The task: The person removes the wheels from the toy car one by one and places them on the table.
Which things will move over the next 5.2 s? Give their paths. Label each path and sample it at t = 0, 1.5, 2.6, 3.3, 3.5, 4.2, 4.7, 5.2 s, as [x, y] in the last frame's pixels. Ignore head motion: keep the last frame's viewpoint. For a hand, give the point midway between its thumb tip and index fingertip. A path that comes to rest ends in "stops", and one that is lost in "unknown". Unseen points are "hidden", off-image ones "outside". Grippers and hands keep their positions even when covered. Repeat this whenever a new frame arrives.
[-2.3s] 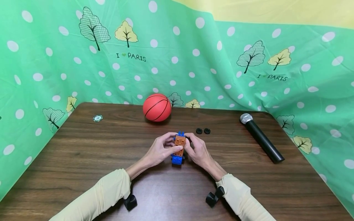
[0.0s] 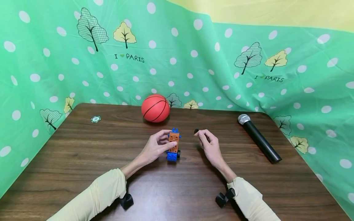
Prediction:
right hand: [203, 134] [219, 132] [218, 131] [217, 131] [217, 131] [215, 129] [192, 144] [182, 149]

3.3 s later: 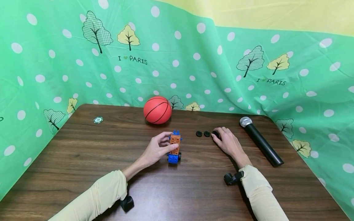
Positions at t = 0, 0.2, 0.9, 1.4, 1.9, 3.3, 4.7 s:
blue and orange toy car: [175, 147] [175, 148] [174, 147] [173, 146] [173, 145] [177, 138] [177, 140]
right hand: [219, 134] [219, 134] [217, 131] [194, 145] [184, 150] [188, 144] [188, 149]

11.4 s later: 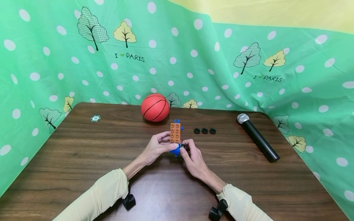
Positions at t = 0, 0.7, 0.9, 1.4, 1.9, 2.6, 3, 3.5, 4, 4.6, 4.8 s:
black toy wheel: [183, 146] [184, 145] [185, 145] [186, 145] [191, 142] [207, 141] [215, 140] [220, 136] [222, 133] stops
right hand: [186, 147] [186, 148] [187, 149] [186, 143] [194, 139] [209, 139] [216, 139] [224, 136] [226, 133] stops

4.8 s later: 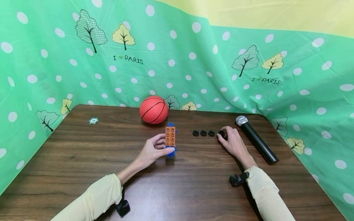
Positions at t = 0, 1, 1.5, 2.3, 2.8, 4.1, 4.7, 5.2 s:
blue and orange toy car: [170, 139] [170, 139] [170, 140] [174, 142] [178, 156] [178, 157] [175, 155] [172, 150]
left hand: [177, 143] [177, 143] [177, 144] [178, 143] [183, 154] [170, 158] [168, 157] [165, 151]
right hand: [226, 133] [224, 133] [225, 133] [213, 141] [195, 158] [193, 159] [191, 158] [187, 152]

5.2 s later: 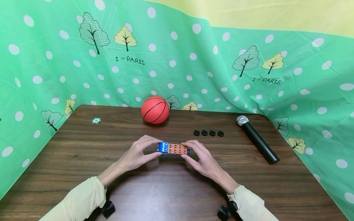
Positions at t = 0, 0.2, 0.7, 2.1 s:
blue and orange toy car: [173, 149] [172, 146] [169, 141] [167, 138]
left hand: [166, 150] [165, 146] [163, 141] [162, 137]
right hand: [188, 151] [186, 149] [183, 143] [180, 139]

